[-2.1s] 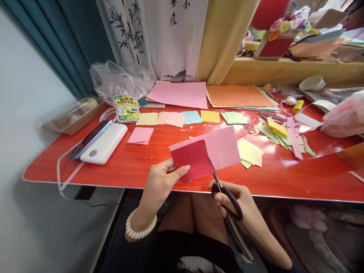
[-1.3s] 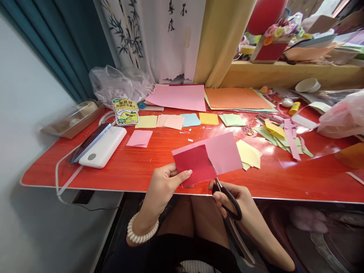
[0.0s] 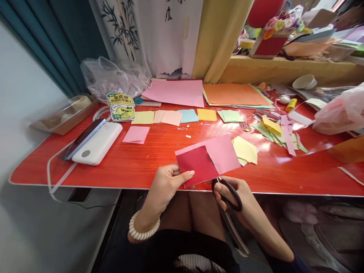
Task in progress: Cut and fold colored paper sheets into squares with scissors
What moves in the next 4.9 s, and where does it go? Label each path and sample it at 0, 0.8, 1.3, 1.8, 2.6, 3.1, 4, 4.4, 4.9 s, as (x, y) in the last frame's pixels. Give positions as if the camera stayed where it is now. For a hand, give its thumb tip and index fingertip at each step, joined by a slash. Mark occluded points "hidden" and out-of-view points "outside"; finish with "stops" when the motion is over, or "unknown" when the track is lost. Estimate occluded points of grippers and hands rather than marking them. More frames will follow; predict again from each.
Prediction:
black-handled scissors: (222, 187) (223, 187) (224, 185) (225, 182) (224, 178) (223, 177) (221, 177) (215, 188) (221, 160)
red paper square: (197, 166) (198, 167) (199, 169) (199, 169) (200, 169) (201, 170) (198, 171) (174, 162) (180, 179)
pink paper sheet: (217, 155) (217, 157) (218, 157) (215, 156) (215, 155) (216, 156) (196, 154) (172, 145) (190, 160)
left hand: (196, 169)/(197, 169) (197, 171)/(197, 173) (199, 172)/(198, 175) (200, 173)/(200, 176) (200, 174)/(200, 176) (201, 175)/(201, 179) (201, 175)/(198, 179) (175, 168)/(170, 169) (173, 180)/(173, 182)
right hand: (210, 183)/(219, 199) (210, 184)/(221, 198) (209, 182)/(221, 198) (213, 177)/(222, 197) (214, 175)/(221, 195) (213, 173)/(221, 194) (209, 173)/(220, 190) (217, 181)/(197, 198) (200, 171)/(211, 163)

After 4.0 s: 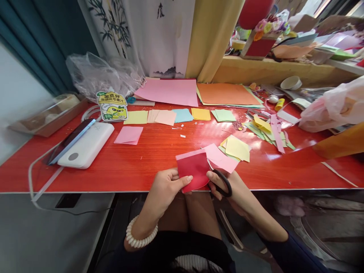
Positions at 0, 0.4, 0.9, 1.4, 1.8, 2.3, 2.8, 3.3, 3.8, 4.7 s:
black-handled scissors: (216, 177) (210, 188) (216, 160) (227, 152) (232, 155) (223, 192) (223, 188) (221, 188) (221, 186) (217, 185)
red paper square: (193, 171) (168, 163) (175, 181) (186, 156) (187, 154) (183, 153) (185, 154) (184, 154) (186, 157) (188, 162)
pink paper sheet: (191, 155) (167, 146) (185, 160) (204, 145) (206, 146) (205, 145) (206, 145) (204, 144) (205, 146) (202, 150)
left hand: (196, 175)/(193, 179) (170, 169)/(164, 170) (168, 181)/(168, 183) (188, 163)/(186, 156) (198, 164)/(198, 168) (195, 165)/(198, 172) (197, 166)/(201, 175) (196, 165)/(201, 175) (197, 167)/(201, 181) (198, 172)/(202, 185)
right hand: (203, 173)/(215, 190) (212, 181)/(193, 199) (195, 172)/(205, 163) (206, 156)/(216, 154) (212, 163)/(216, 154) (210, 199)/(199, 183) (207, 196)/(199, 182) (204, 194)/(202, 189) (205, 193)/(202, 187) (202, 187)/(210, 197)

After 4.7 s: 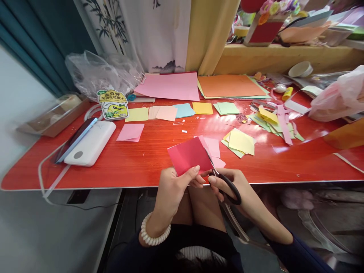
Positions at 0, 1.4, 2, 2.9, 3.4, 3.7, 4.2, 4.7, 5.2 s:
black-handled scissors: (220, 179) (222, 177) (221, 176) (221, 181) (220, 181) (219, 180) (227, 171) (231, 169) (225, 171)
red paper square: (189, 156) (196, 161) (198, 163) (199, 170) (199, 171) (198, 173) (167, 166) (172, 155) (170, 153)
pink paper sheet: (204, 144) hidden hidden hidden hidden hidden hidden (182, 159) (179, 155)
left hand: (199, 166)/(204, 179) (204, 170)/(208, 184) (205, 172)/(210, 187) (208, 179)/(211, 193) (208, 180)/(210, 193) (205, 181)/(207, 193) (174, 175)/(172, 187) (172, 163)/(162, 150) (165, 158)/(154, 143)
right hand: (204, 181)/(213, 191) (206, 176)/(214, 150) (207, 172)/(213, 151) (209, 177)/(208, 159) (209, 178)/(208, 158) (209, 176)/(207, 158) (216, 173)/(211, 155) (216, 173)/(226, 176) (214, 181)/(230, 178)

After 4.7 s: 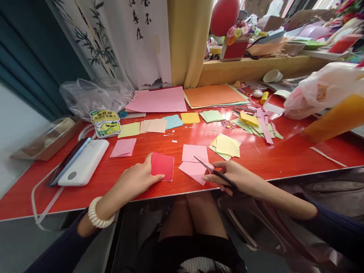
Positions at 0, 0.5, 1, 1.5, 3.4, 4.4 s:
black-handled scissors: (216, 174) (213, 176) (209, 190) (207, 182) (198, 168) (198, 168)
red paper square: (162, 166) (160, 165) (158, 161) (158, 161) (158, 165) (204, 146)
pink paper sheet: (173, 168) (171, 166) hidden hidden (171, 166) (160, 163)
left hand: (163, 174)/(154, 162) (156, 169)/(145, 156) (208, 175)/(203, 181) (187, 157)/(183, 166) (161, 168)/(146, 163) (158, 165)/(144, 164)
right hand: (202, 179)/(213, 181) (203, 187)/(217, 182) (213, 192)/(209, 184) (212, 182)/(201, 159) (217, 141)/(211, 136) (212, 152)/(208, 158)

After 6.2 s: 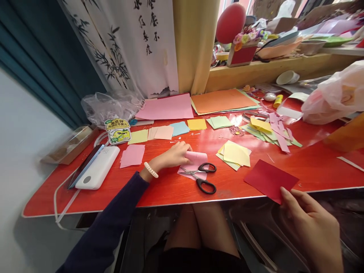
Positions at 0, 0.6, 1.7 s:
pink paper piece: (196, 159) (195, 166) (169, 176)
left hand: (190, 159)/(190, 156) (189, 169)/(191, 160) (168, 169)/(169, 151)

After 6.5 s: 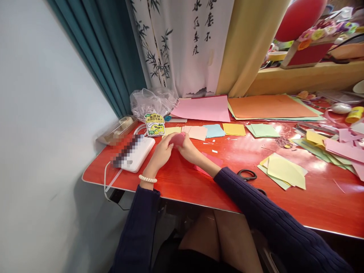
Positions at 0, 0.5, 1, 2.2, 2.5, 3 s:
stack of pink paper squares: (177, 140) (174, 136) (174, 133) (171, 136) (174, 135) (177, 133)
left hand: (173, 144)/(178, 133) (169, 137)/(169, 138) (165, 135)/(164, 129) (166, 136)/(163, 142) (166, 135)/(169, 135) (170, 137)/(166, 130)
right hand: (174, 139)/(175, 134) (179, 134)/(178, 134) (181, 133)/(181, 134) (179, 134)/(177, 134) (178, 135)/(178, 135) (182, 133)/(181, 132)

